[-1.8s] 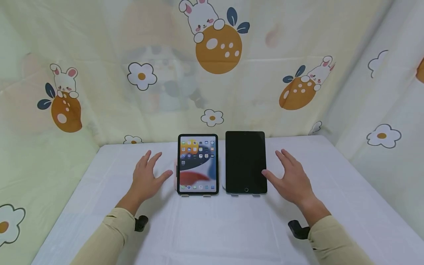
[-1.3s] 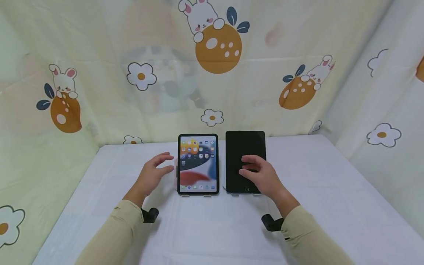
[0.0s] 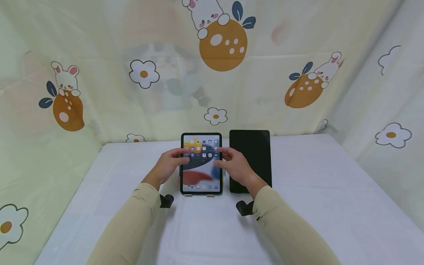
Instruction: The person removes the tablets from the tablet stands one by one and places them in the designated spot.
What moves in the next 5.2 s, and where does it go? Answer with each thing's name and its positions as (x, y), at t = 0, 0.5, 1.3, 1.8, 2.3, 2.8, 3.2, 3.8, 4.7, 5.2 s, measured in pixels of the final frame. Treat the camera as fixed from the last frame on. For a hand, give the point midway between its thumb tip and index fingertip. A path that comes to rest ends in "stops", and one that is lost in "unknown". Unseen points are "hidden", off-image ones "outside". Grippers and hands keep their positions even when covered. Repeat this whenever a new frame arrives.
tablet with colorful home screen: (201, 163) (201, 164) (201, 163) (199, 163) (190, 172) (168, 189) (158, 194) (147, 199) (143, 201) (144, 202)
left hand: (198, 154) (199, 153) (199, 153) (195, 153) (185, 159) (166, 172) (157, 177) (146, 181) stops
right hand: (222, 155) (219, 154) (219, 154) (219, 154) (213, 158) (194, 174) (185, 180) (175, 185) (174, 187) (174, 189)

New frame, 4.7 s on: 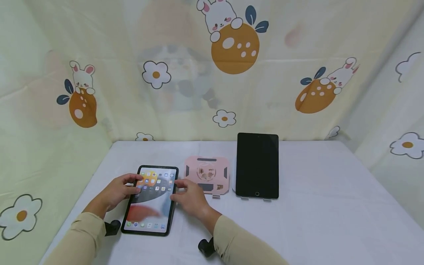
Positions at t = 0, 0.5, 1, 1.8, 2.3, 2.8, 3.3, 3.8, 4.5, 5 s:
left hand: (152, 181) (154, 179) (154, 179) (153, 182) (152, 173) (178, 160) (217, 156) (249, 146) (254, 147) (255, 146)
right hand: (180, 187) (181, 189) (179, 191) (179, 190) (184, 185) (235, 177) (280, 162) (291, 151) (282, 151) (280, 151)

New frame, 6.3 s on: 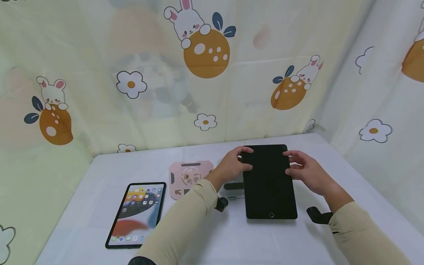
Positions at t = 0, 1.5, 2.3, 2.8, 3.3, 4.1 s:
tablet with black screen: (268, 181) (297, 195) (298, 196) (299, 197) (298, 198) (298, 201)
left hand: (259, 158) (281, 174) (282, 174) (283, 177) (285, 179) (287, 181)
right hand: (288, 160) (313, 172) (315, 171) (316, 173) (316, 176) (315, 179)

